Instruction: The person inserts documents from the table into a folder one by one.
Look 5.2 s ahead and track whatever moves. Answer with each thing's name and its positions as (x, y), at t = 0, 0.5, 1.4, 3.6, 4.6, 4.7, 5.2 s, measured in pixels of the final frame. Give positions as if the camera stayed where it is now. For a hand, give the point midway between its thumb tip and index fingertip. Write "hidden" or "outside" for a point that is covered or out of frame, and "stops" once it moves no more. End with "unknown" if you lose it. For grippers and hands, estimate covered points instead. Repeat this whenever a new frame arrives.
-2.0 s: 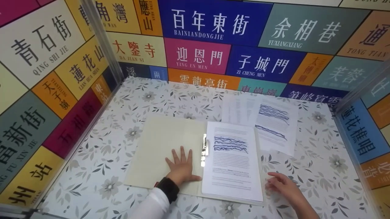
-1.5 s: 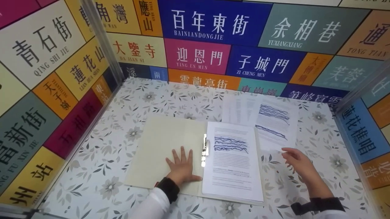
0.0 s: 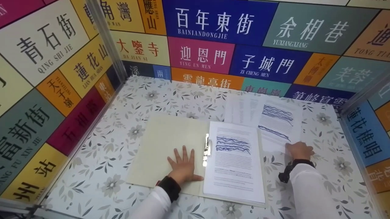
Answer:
printed sheet with blue scribbles: (277, 125) (277, 125) (275, 126) hidden (245, 151) (243, 154) (237, 159)

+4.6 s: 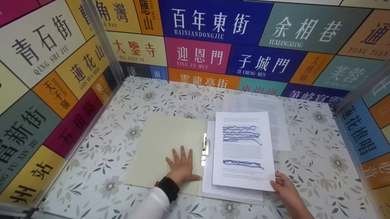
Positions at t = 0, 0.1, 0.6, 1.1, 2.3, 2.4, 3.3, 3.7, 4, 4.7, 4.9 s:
printed sheet with blue scribbles: (243, 150) (241, 153) (235, 158) (233, 158) stops
plain printed sheet: (271, 117) (271, 117) (271, 117) (271, 117) (271, 117) (271, 117) (271, 117) (271, 117) (271, 117) (260, 118) (260, 119)
right hand: (275, 173) (272, 175) (266, 181) (264, 181) (265, 180) (265, 181) (285, 161) (292, 142) (292, 131) (282, 136) (281, 135)

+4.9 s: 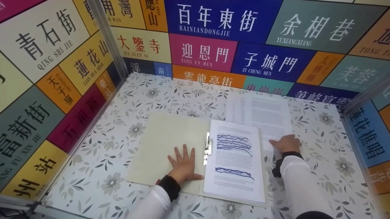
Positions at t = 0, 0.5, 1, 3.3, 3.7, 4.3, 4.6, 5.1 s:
plain printed sheet: (269, 123) (272, 125) (276, 128) (292, 117) (268, 124) (247, 153) (241, 160) (237, 159)
right hand: (286, 137) (290, 141) (298, 143) (328, 141) (301, 152) (280, 177) (273, 182) (268, 183)

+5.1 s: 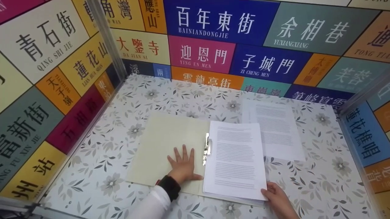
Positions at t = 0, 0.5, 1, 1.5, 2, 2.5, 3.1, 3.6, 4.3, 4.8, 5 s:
plain printed sheet: (276, 130) (276, 130) (276, 130) (276, 130) (276, 130) (276, 130) (276, 131) (277, 131) (274, 133) (288, 128) (295, 126)
right hand: (266, 183) (265, 184) (267, 186) (282, 166) (299, 147) (301, 147) (296, 148) (298, 147) (304, 147) unknown

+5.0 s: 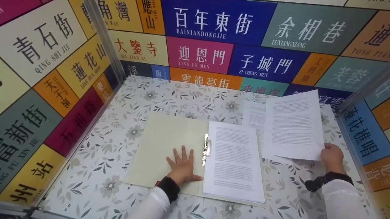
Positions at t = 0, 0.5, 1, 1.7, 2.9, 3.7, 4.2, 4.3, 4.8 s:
plain printed sheet: (294, 126) (282, 127) (270, 127) (240, 153) (235, 159) stops
plain printed sheet: (255, 119) (255, 119) (255, 119) (255, 119) (255, 119) (255, 119) (255, 119) (255, 119) (268, 130)

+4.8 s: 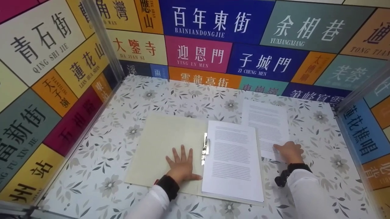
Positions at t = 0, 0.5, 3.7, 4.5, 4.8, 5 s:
plain printed sheet: (266, 129) (266, 129) (276, 126) (242, 148) (236, 156) (235, 158)
right hand: (285, 144) (282, 146) (311, 146) (275, 165) (268, 172) (267, 174)

